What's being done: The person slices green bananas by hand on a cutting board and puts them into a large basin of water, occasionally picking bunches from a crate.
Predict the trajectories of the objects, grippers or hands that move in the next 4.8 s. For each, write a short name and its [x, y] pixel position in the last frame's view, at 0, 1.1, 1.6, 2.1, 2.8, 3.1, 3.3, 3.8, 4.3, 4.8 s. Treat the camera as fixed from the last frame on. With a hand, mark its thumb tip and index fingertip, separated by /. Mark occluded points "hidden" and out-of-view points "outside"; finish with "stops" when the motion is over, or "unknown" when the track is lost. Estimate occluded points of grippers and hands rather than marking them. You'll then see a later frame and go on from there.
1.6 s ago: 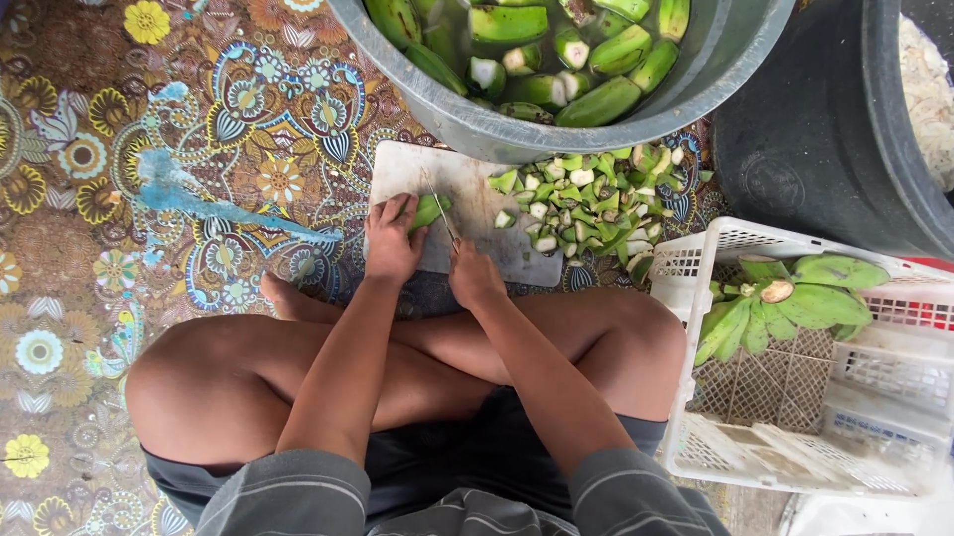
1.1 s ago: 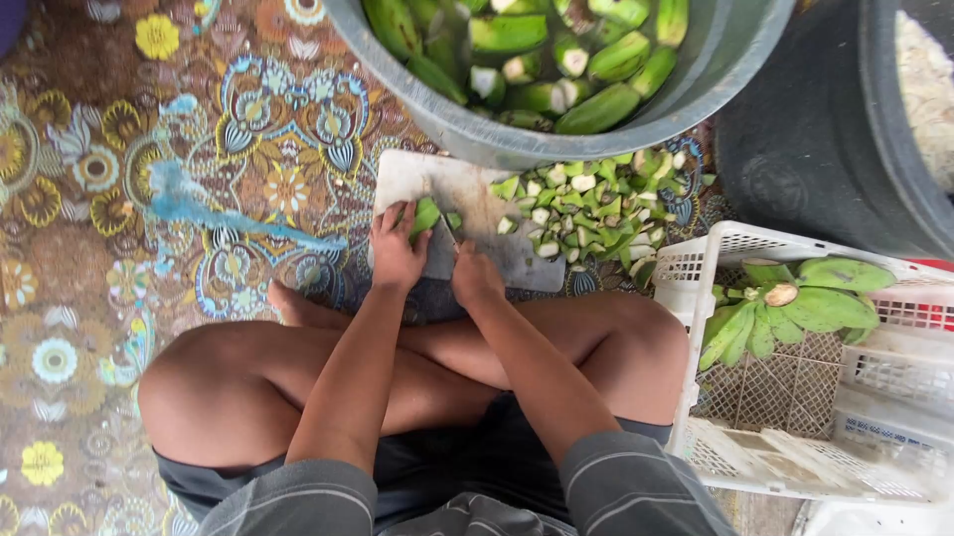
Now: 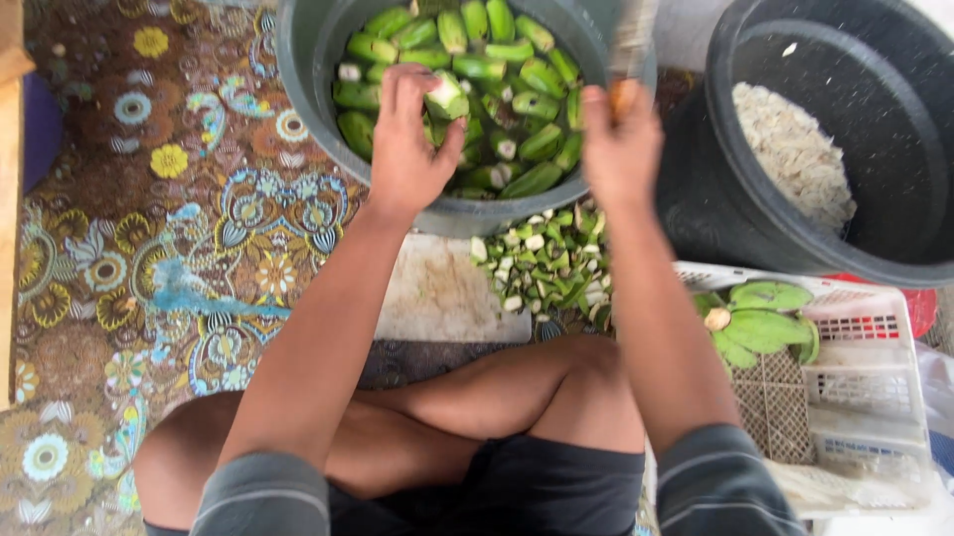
kitchen knife: [629, 52] [530, 62] [700, 200] [825, 369] [790, 330] [789, 323] [793, 324] [792, 331] [768, 362] [465, 282]
green banana: hidden hidden hidden [735, 388] [689, 371] [676, 373] [690, 378] [715, 398] [389, 290] [382, 292]
bunch of green bananas: [757, 323] [757, 323] [757, 323] [757, 323] [739, 329] [737, 327] [737, 326] [737, 326] [732, 336] [732, 336]
left hand: [454, 126]/[436, 99] [421, 178]/[415, 179] [462, 150]/[461, 142] [723, 354]/[715, 327] [691, 377]/[683, 341] [688, 372]/[676, 347] [711, 378]/[690, 354] [741, 422]/[725, 370] [401, 300]/[383, 279] [385, 304]/[371, 285]
right hand: [590, 104]/[601, 115] [518, 122]/[535, 135] [672, 235]/[684, 235] [774, 374]/[781, 384] [759, 341]/[762, 352] [759, 341]/[763, 350] [762, 343]/[763, 352] [768, 346]/[767, 354] [697, 367]/[684, 366] [466, 322]/[475, 316]

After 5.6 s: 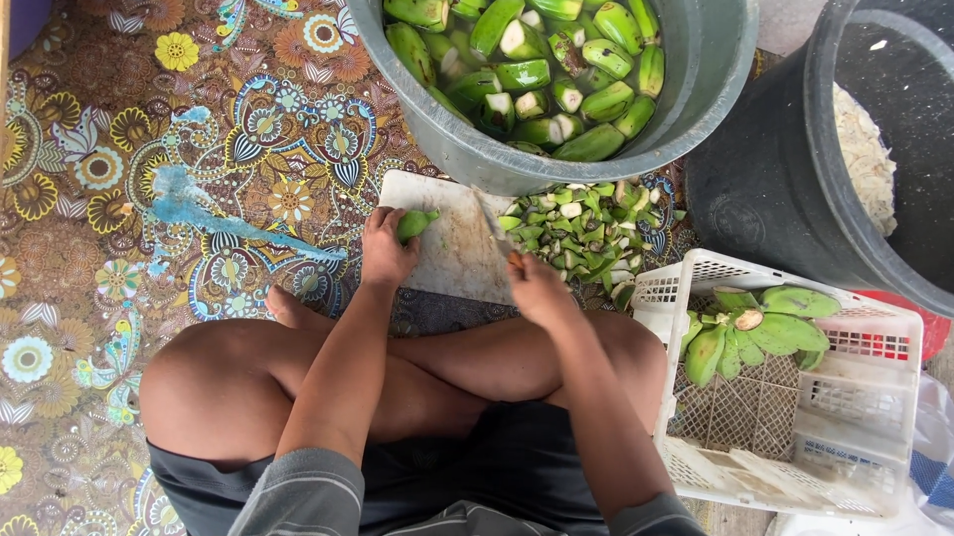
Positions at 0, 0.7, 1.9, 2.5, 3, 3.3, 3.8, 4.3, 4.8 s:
kitchen knife: [496, 232] [456, 231] [447, 237] [450, 238] [448, 232] [445, 225] [443, 221] [444, 221] [448, 239]
green banana: [410, 225] [428, 223] [425, 221] stops
left hand: [413, 241]/[403, 214] [422, 230]/[421, 209] stops
right hand: [508, 271]/[511, 278] [460, 267]/[467, 274] [455, 273]/[467, 265] [457, 274]/[470, 264] [454, 258]/[463, 252] [456, 258]/[464, 253] [457, 260]/[463, 263] [455, 259]/[462, 262] [461, 268]/[469, 265]

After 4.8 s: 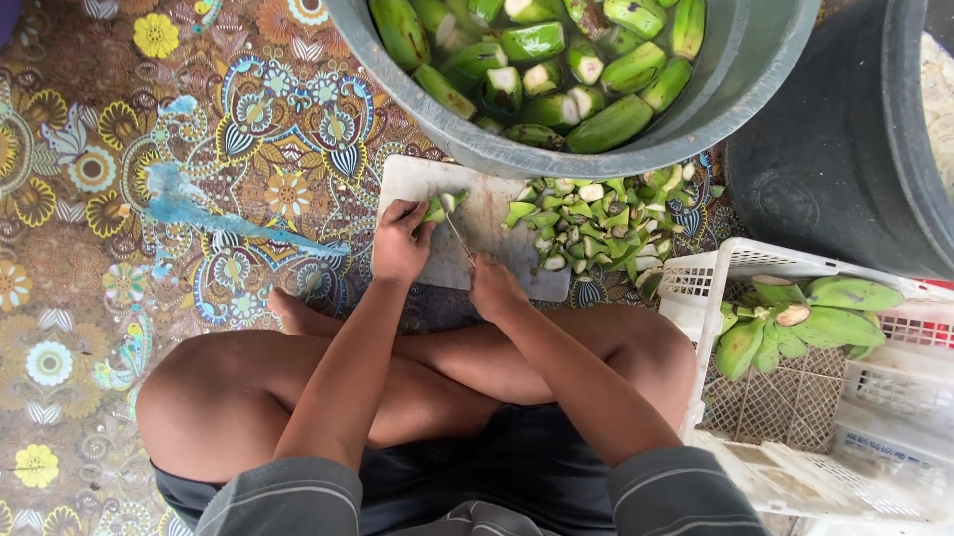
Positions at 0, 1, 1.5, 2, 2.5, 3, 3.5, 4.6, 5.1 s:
kitchen knife: [456, 235] [469, 221] [466, 222] [457, 226] [459, 227] [458, 225] [458, 223] [473, 235] [540, 239]
left hand: [433, 225]/[427, 203] [406, 215]/[366, 213] [431, 228]/[436, 209] [430, 225]/[434, 208] [435, 226]/[438, 208] [437, 226]/[439, 208] [437, 226]/[441, 209] [434, 226]/[436, 207] [438, 235]/[425, 194]
right hand: [470, 268]/[480, 262] [480, 261]/[489, 263] [478, 266]/[488, 268] [472, 268]/[481, 270] [471, 270]/[478, 271] [469, 266]/[475, 269] [469, 262]/[474, 266] [490, 270]/[500, 254] [568, 283]/[576, 279]

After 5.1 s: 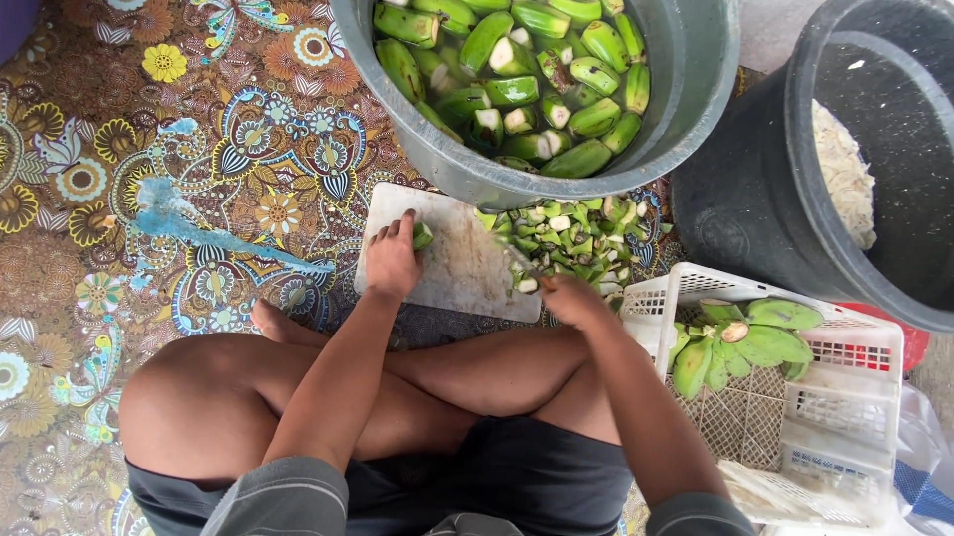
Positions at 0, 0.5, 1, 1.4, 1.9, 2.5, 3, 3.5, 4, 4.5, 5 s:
kitchen knife: [516, 258] [594, 242] [612, 237] [650, 239] [819, 45] [663, 3] [790, 86] [839, 365] [786, 361] [812, 358] [809, 357]
green banana: [419, 235] [439, 239] [440, 245] [565, 270] [556, 44] hidden hidden hidden hidden hidden hidden
green banana: hidden hidden hidden hidden hidden hidden hidden [725, 371] [706, 362] [677, 352] [694, 347]
left hand: [420, 254]/[410, 216] [458, 249]/[440, 217] [458, 257]/[449, 221] [574, 294]/[588, 254] [559, 65]/[557, 37] [509, 136]/[497, 121] [522, 111]/[504, 112] [612, 76]/[611, 74] [705, 395]/[696, 382] [694, 368]/[670, 346] [736, 356]/[680, 338]
right hand: [541, 297]/[548, 294] [605, 268]/[606, 286] [642, 264]/[655, 255] [678, 273]/[693, 262] [742, 99]/[764, 92] [640, 81]/[660, 78] [741, 123]/[757, 119] [822, 366]/[808, 392] [784, 364]/[761, 374] [811, 352]/[787, 366] [800, 358]/[776, 371]

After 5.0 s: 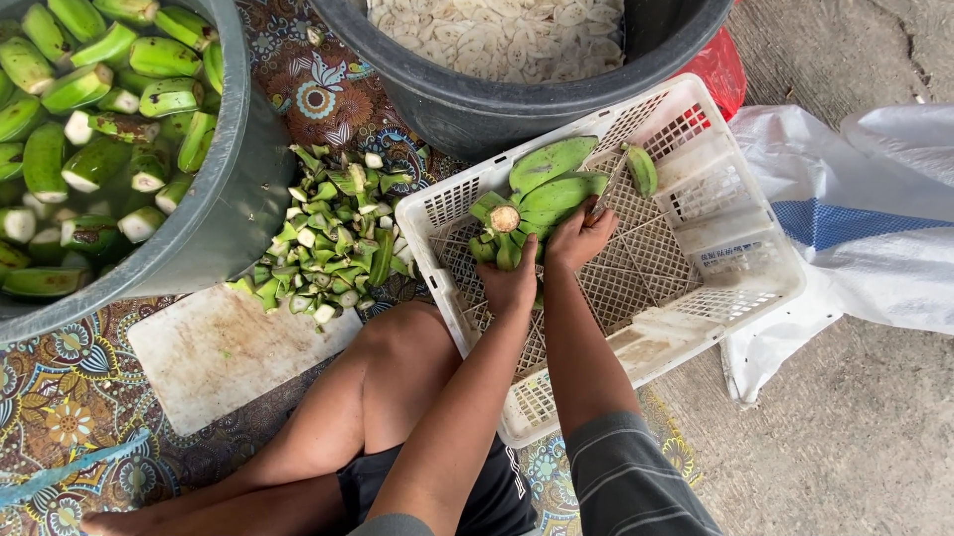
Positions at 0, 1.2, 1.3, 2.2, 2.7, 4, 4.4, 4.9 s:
kitchen knife: [602, 191] [663, 195] [676, 191] [151, 367] [178, 360] [182, 356] stops
green banana: [507, 256] [262, 411] [207, 417] [168, 355] [179, 356] stops
left hand: [534, 243]/[493, 256] [281, 381]/[278, 352] [231, 415]/[207, 379] [176, 369]/[152, 356] [186, 365]/[164, 356] stops
right hand: [594, 198]/[586, 225] [634, 186]/[640, 204] [633, 183]/[657, 206] [177, 391]/[202, 390] [202, 387]/[226, 390] [208, 380]/[226, 386] [206, 383]/[224, 388] [204, 375]/[226, 384]

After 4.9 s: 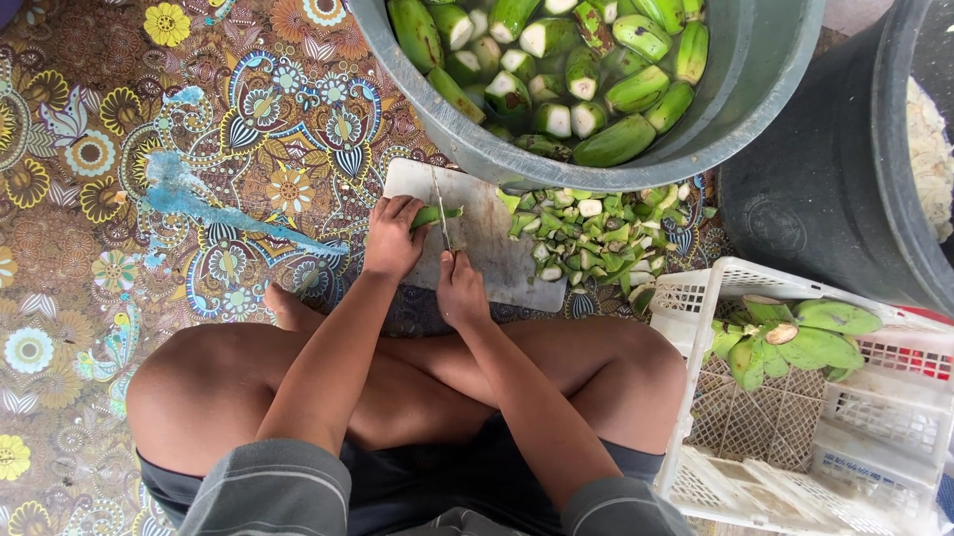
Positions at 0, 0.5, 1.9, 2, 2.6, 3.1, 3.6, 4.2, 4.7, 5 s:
kitchen knife: [443, 217] [442, 218] [441, 232] [440, 231] [450, 240] [438, 234] [473, 227] [460, 234] stops
green banana: [425, 216] [425, 211] [421, 212] [422, 210] [427, 219] [420, 227] [418, 233] [436, 234] stops
left hand: [426, 230]/[420, 205] [427, 227]/[421, 203] [424, 224]/[418, 199] [425, 224]/[420, 201] [430, 234]/[423, 211] [428, 235]/[422, 217] [407, 209]/[381, 200] [437, 251]/[433, 220] stops
right hand: [449, 255]/[447, 271] [454, 255]/[451, 276] [446, 255]/[447, 273] [448, 256]/[448, 273] [456, 267]/[464, 283] [451, 264]/[459, 278] [472, 263]/[489, 274] [465, 271]/[474, 286] stops

